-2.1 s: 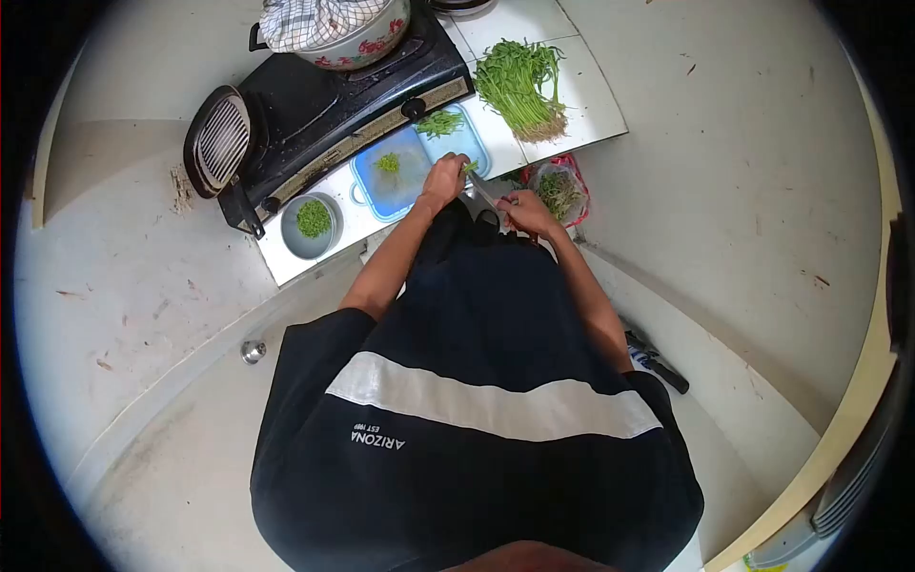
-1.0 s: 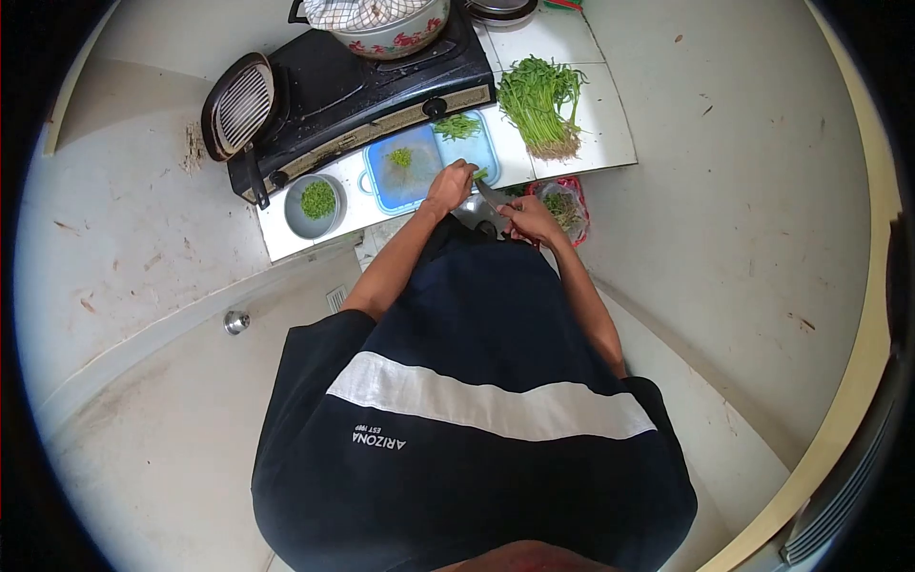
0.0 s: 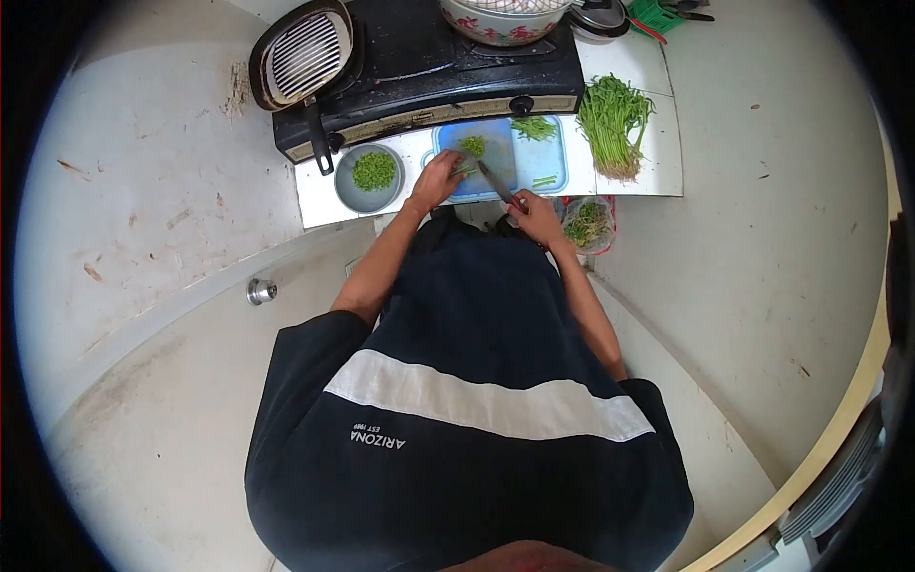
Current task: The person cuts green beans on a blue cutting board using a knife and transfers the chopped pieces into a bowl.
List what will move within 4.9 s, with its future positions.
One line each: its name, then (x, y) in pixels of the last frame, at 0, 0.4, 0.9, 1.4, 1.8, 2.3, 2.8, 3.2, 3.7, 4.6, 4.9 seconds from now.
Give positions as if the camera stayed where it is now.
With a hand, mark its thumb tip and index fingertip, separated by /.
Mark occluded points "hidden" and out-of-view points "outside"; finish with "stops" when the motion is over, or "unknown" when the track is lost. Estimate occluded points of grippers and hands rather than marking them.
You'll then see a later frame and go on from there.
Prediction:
kitchen knife: (497, 184) (496, 190) (485, 188) (489, 185) (489, 180) (493, 178) (488, 173) (483, 173) (482, 167) (472, 168) (472, 169)
right hand: (506, 208)/(514, 202) (501, 212)/(510, 209) (489, 210)/(498, 206) (496, 206)/(505, 200) (504, 199)/(509, 191) (507, 196)/(512, 187) (502, 190)/(514, 184) (497, 192)/(507, 186) (495, 185)/(509, 187) (486, 187)/(499, 187) (485, 186)/(499, 187)

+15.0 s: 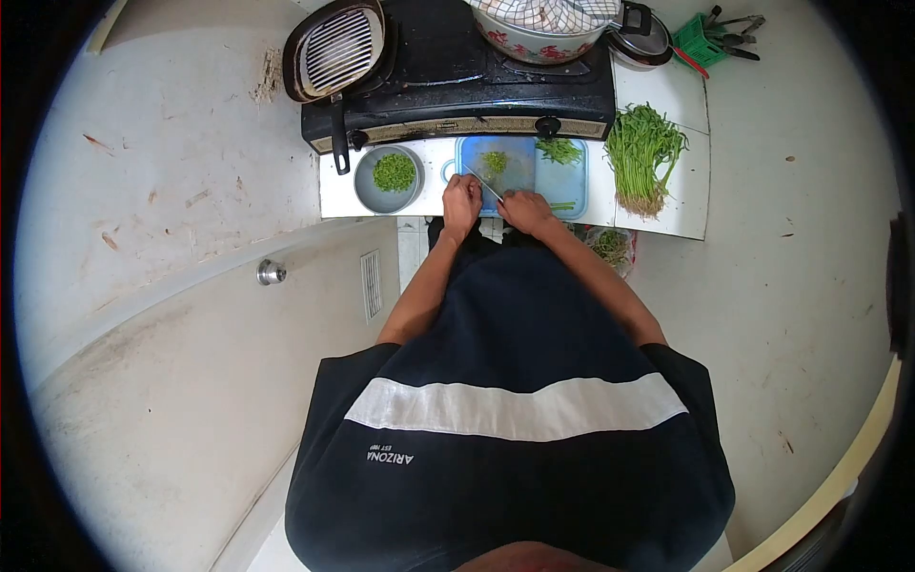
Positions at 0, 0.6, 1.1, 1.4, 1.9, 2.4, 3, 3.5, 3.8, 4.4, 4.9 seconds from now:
right hand: (500, 206)/(513, 206) (505, 211)/(516, 215) (500, 207)/(511, 210) (504, 208)/(517, 203) (497, 205)/(507, 199) (487, 196)/(497, 193) (501, 206)/(508, 204) stops

